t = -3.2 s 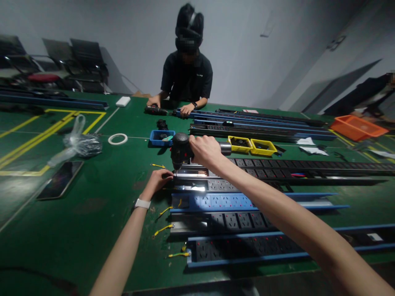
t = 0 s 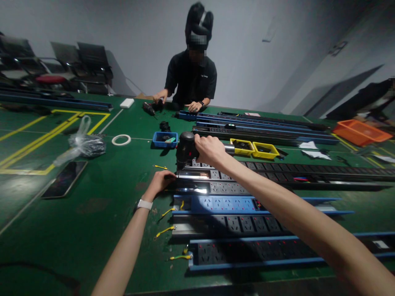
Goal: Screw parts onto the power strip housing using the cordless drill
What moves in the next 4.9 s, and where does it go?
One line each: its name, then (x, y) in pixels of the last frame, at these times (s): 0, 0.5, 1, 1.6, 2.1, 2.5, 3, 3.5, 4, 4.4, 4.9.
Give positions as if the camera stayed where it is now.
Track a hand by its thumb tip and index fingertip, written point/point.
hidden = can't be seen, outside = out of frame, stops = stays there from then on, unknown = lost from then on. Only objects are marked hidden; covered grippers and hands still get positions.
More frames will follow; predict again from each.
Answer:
black cordless drill: (190, 148) (191, 149) (184, 150) stops
right hand: (199, 157)/(198, 142) (199, 156)/(199, 144) (194, 153)/(192, 144) (197, 155)/(195, 144) (193, 153)/(191, 143) (193, 152)/(192, 144) (196, 153)/(193, 145) (193, 153)/(191, 144) (194, 153)/(193, 143) (194, 153)/(192, 144) (196, 155)/(194, 145)

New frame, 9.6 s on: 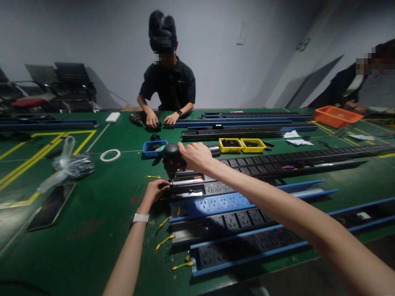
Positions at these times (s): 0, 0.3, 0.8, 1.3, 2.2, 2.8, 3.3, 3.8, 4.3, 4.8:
black cordless drill: (175, 156) (176, 158) (172, 159) (168, 160) (167, 157) (167, 160) (167, 159) (167, 160) (169, 158) (171, 159)
right hand: (187, 159)/(182, 149) (187, 160)/(182, 150) (183, 159)/(178, 151) (180, 159)/(175, 151) (178, 154)/(170, 146) (175, 154)/(155, 145) (179, 155)/(158, 143) (178, 155)/(158, 142) (180, 155)/(162, 140) (182, 157)/(165, 142)

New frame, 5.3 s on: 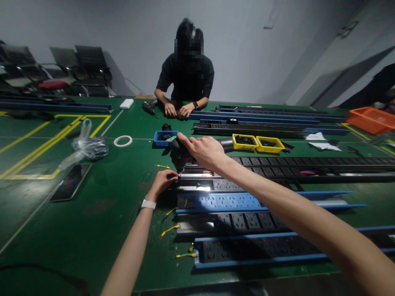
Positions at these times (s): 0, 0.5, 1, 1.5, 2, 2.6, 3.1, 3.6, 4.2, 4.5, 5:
right hand: (195, 150)/(177, 133) (188, 150)/(170, 136) (192, 150)/(175, 134) (192, 148)/(174, 130) (193, 148)/(176, 129) (193, 149)/(177, 130) (195, 149)/(179, 129) stops

